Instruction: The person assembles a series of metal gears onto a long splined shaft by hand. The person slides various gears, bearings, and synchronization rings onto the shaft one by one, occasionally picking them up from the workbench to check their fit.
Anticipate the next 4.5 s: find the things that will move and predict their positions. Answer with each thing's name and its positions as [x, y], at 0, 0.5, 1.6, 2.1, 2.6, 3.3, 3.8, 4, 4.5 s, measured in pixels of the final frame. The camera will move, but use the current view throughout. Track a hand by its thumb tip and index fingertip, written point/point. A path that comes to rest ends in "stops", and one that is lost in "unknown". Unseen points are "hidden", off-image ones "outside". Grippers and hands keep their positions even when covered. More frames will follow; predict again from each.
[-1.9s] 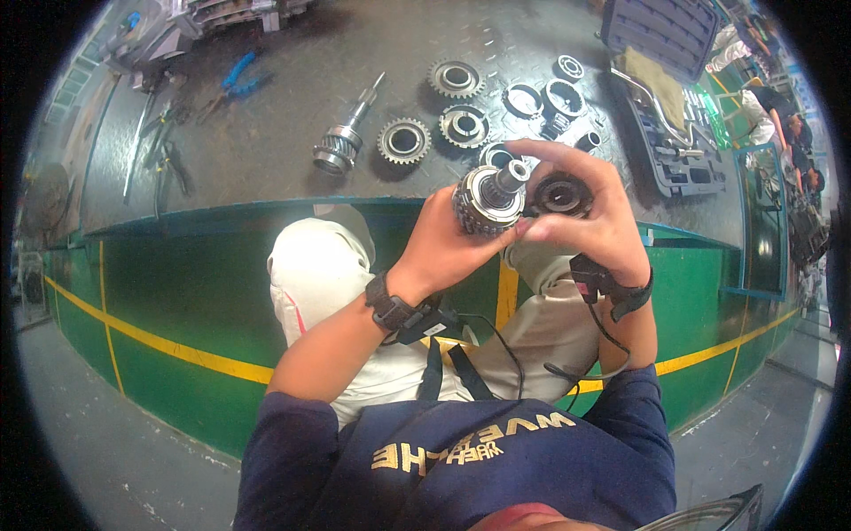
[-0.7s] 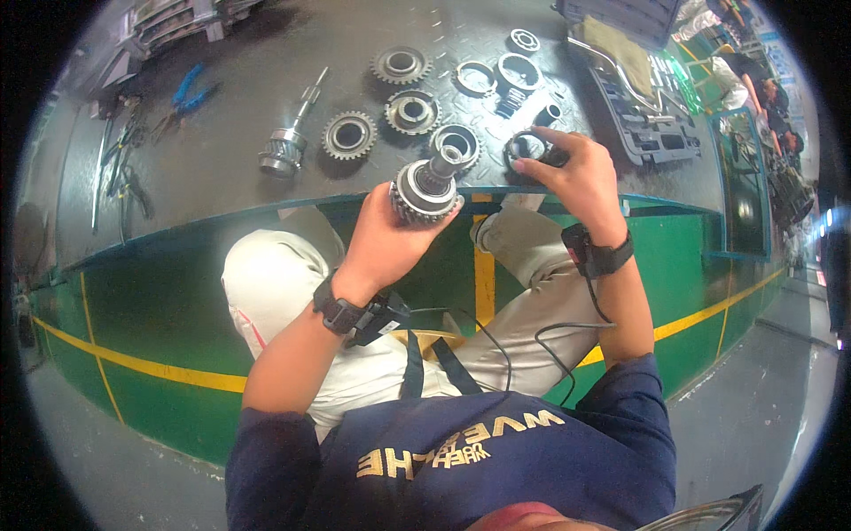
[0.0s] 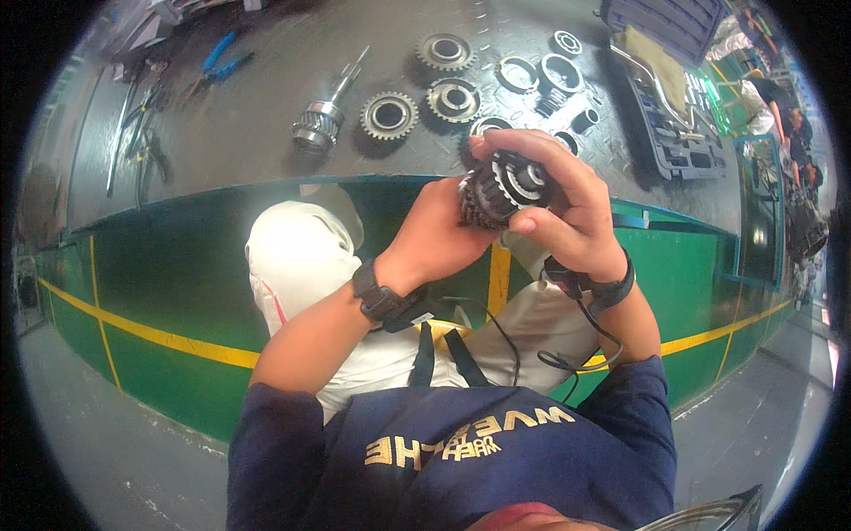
long splined shaft with gear: [476, 202] [488, 193] [456, 192] [470, 206] [467, 207] [462, 201] [430, 221] [406, 202] [420, 195]
dark splined synchronizer hub: [509, 183] [503, 171] [477, 172] [491, 195] [491, 191] [477, 190] [443, 208] [417, 187] [434, 178]
toothed synchronizer ring: [565, 143] hidden [561, 128] [515, 187] [563, 157] [498, 177] [444, 199] [413, 175] [432, 162]
short input shaft with gear and bearing: [323, 117] [323, 117] [323, 117] [323, 117] [323, 117] [323, 117] [323, 117] [350, 116] [373, 15]
left hand: [505, 221]/[508, 193] [516, 217]/[513, 191] [516, 214]/[505, 187] [511, 229]/[505, 203] [512, 237]/[506, 201] [514, 225]/[510, 197] [475, 240]/[467, 201] [450, 214]/[444, 186] [452, 207]/[448, 180]
right hand: [500, 225]/[494, 137] [512, 201]/[491, 128] [558, 152]/[561, 116] [531, 218]/[514, 153] [557, 196]/[572, 115] [510, 221]/[513, 145] [352, 74]/[388, 84] [332, 97]/[377, 83] outside

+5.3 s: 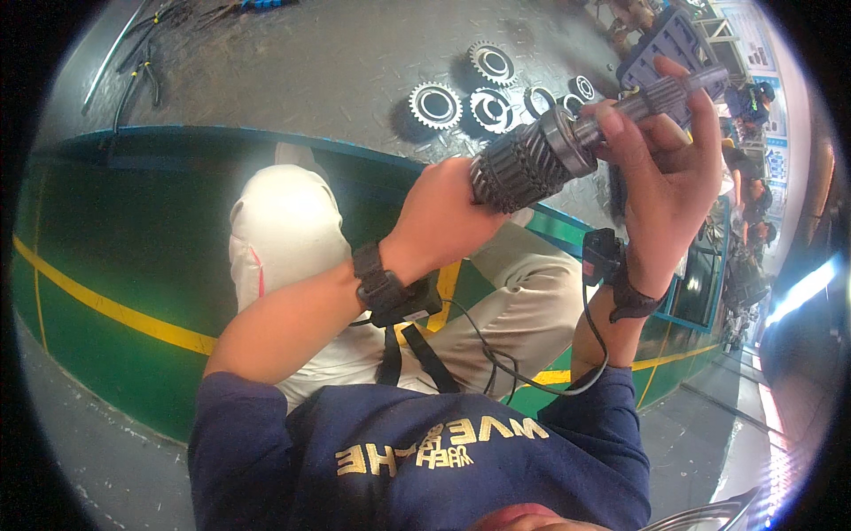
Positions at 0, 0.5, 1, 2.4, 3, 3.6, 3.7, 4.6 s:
long splined shaft with gear: [491, 183] [518, 180] [534, 176] [514, 186] [500, 188] [485, 205] [497, 208] [475, 121]
dark splined synchronizer hub: [513, 170] [542, 158] [549, 150] [528, 167] [510, 172] [487, 185] [500, 185] [374, 52]
toothed synchronizer ring: [533, 159] [558, 144] [557, 132] [539, 155] [518, 162] [487, 172] [499, 171] [363, 41]
short input shaft with gear and bearing: [578, 137] [593, 121] [574, 107] [602, 138] [569, 133] [478, 110] [484, 94] [329, 18]
left hand: [509, 203]/[500, 188] [543, 215]/[541, 195] [560, 218]/[546, 215] [548, 215]/[540, 194] [538, 209]/[536, 175] [547, 262]/[538, 163] [590, 282]/[558, 132] outside
right hand: [608, 112]/[650, 64] [611, 84]/[566, 59] [594, 100]/[545, 80] [648, 152]/[555, 83] [606, 194]/[580, 92] [461, 255]/[446, 212] [456, 245]/[446, 224] [492, 155]/[508, 151]

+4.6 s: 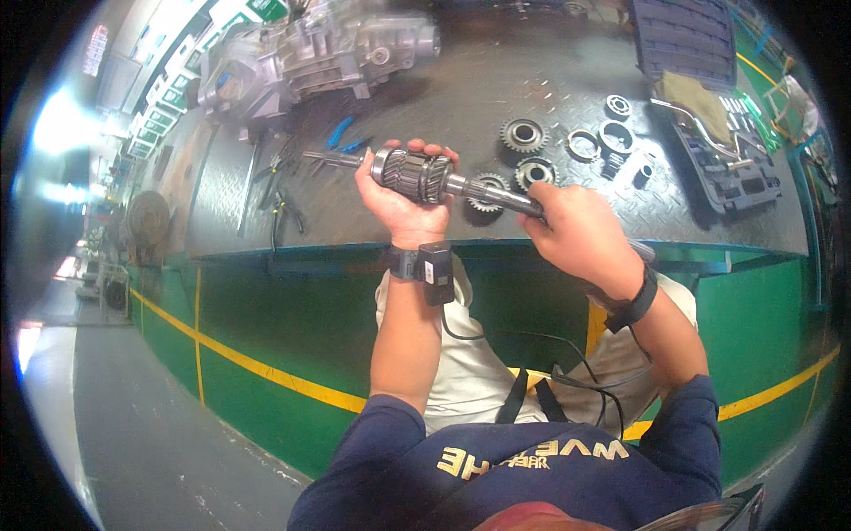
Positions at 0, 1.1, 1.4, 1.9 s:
long splined shaft with gear: [503, 198] [456, 123] [384, 78] [357, 64]
dark splined synchronizer hub: [416, 178] [388, 175] [406, 160] [382, 149]
short input shaft with gear and bearing: [379, 166] [367, 188] [411, 176] [385, 171]
left hand: [367, 156]/[394, 144] [356, 183]/[370, 152] [409, 152]/[431, 115] [395, 181]/[426, 185]
right hand: [529, 217]/[542, 209] [463, 96]/[466, 66] [324, 54]/[345, 40] [320, 42]/[324, 34]

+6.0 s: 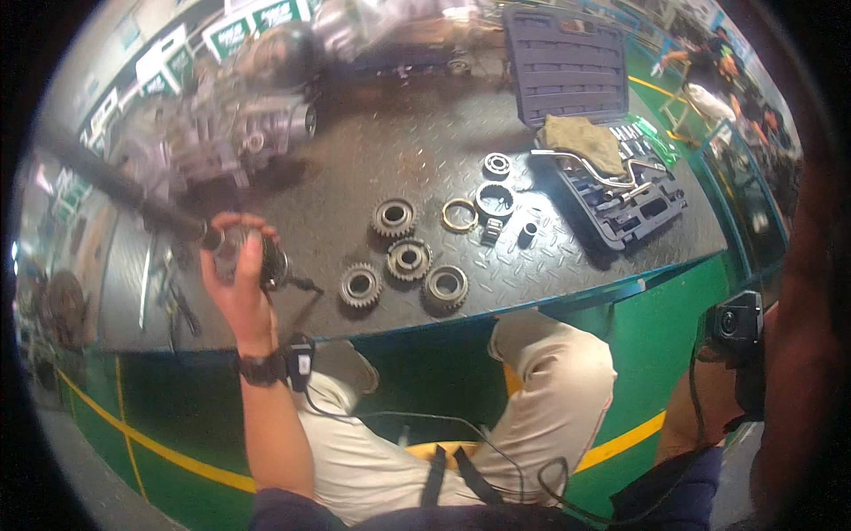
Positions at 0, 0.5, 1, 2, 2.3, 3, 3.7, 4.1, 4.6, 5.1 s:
long splined shaft with gear: [153, 202] [199, 213] [207, 188] [172, 195] [170, 212] [207, 147] [231, 107] [259, 123] [260, 116] [231, 137]
short input shaft with gear and bearing: [285, 276] [284, 302] [288, 299] [286, 292] [294, 287] hidden hidden hidden hidden hidden
needle roller bearing: [491, 232] [491, 232] [491, 232] [491, 232] [491, 232] [373, 90] [165, 165] [264, 231] stops
left hand: [255, 247]/[235, 224] [281, 248]/[260, 223] [289, 248]/[257, 227] [276, 251]/[245, 227] [260, 254]/[239, 229] [290, 248]/[261, 230] [297, 247]/[270, 229] [301, 250]/[268, 216] [305, 246]/[269, 216] [294, 241]/[263, 216]

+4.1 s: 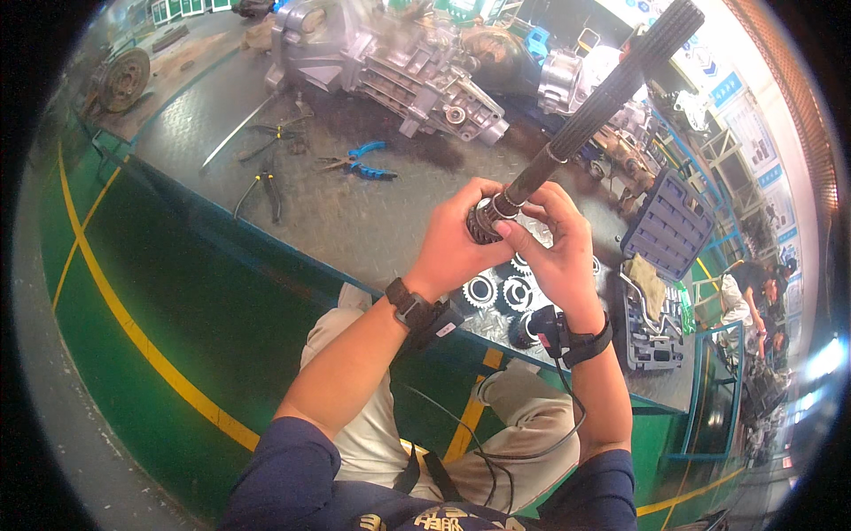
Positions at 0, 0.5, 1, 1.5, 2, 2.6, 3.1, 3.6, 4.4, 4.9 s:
long splined shaft with gear: [565, 143] [568, 140] [535, 124] [470, 49] [502, 89] [449, 63] [474, 96] [481, 107] [504, 108] [543, 119]
needle roller bearing: [505, 206] [506, 206] [495, 201] [498, 195] [501, 188] [485, 195] [470, 193] [475, 197] [484, 196] [490, 208]
steel helical gear: [525, 331] [525, 331] [525, 331] [525, 331] [525, 331] [525, 331] [525, 331] [525, 330] [550, 313] [723, 159]
left hand: [515, 240]/[505, 195] [520, 240]/[505, 196] [517, 230]/[501, 192] [483, 228]/[462, 181] [499, 232]/[479, 187] [469, 206]/[463, 179] [494, 223]/[487, 185] [497, 228]/[490, 189] [508, 236]/[491, 192] [511, 239]/[497, 198]
right hand: [501, 227]/[513, 194] [490, 223]/[515, 195] [514, 234]/[528, 196] [491, 206]/[510, 182] [494, 201]/[513, 173] [465, 227]/[499, 190] [562, 312]/[576, 295] [519, 352]/[539, 316] [538, 333]/[551, 298] [744, 181]/[714, 124]

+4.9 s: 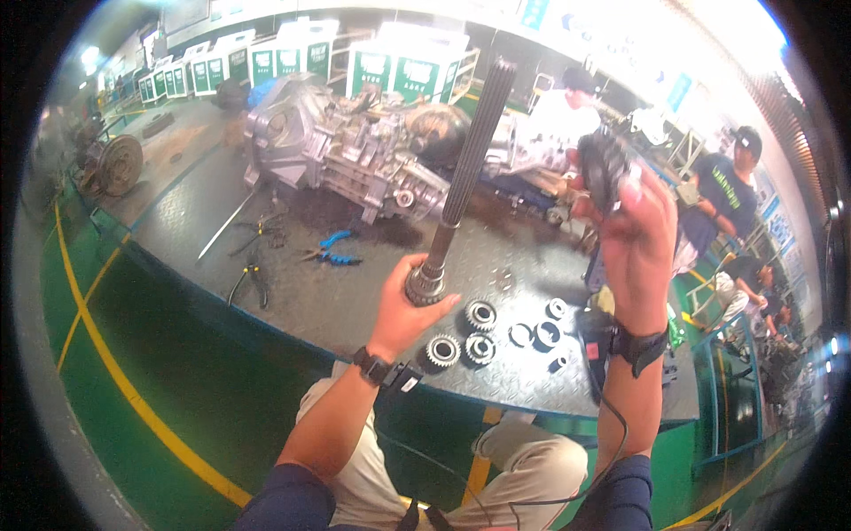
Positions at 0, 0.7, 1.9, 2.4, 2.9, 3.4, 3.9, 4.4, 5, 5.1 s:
long splined shaft with gear: [463, 186] [487, 167] [482, 200] [440, 191] [425, 204] [389, 190] [381, 187] [401, 185] [472, 197] [468, 196]
steel helical gear: [602, 170] [430, 241] [433, 278] [422, 274] [427, 276] [413, 270] [409, 271] [411, 270] [433, 277] [428, 274]
brass synchronizer ring: [521, 335] [521, 335] [521, 335] [521, 335] [521, 335] [521, 335] [518, 331] [519, 330] [500, 171] [490, 121]
left hand: [454, 297]/[436, 264] [456, 296]/[438, 260] [458, 298]/[432, 252] [450, 296]/[419, 249] [452, 297]/[426, 253] [436, 288]/[414, 256] [432, 289]/[412, 256] [440, 289]/[415, 251] [457, 297]/[433, 253] [458, 297]/[433, 251]
right hand: [620, 183]/[592, 140] [437, 264]/[446, 226] [426, 310]/[447, 263] [468, 341]/[486, 329] [486, 367]/[496, 358] [494, 390]/[501, 379] [523, 348]/[527, 346] [540, 328]/[533, 330] [524, 134]/[519, 103] [509, 160]/[508, 135]

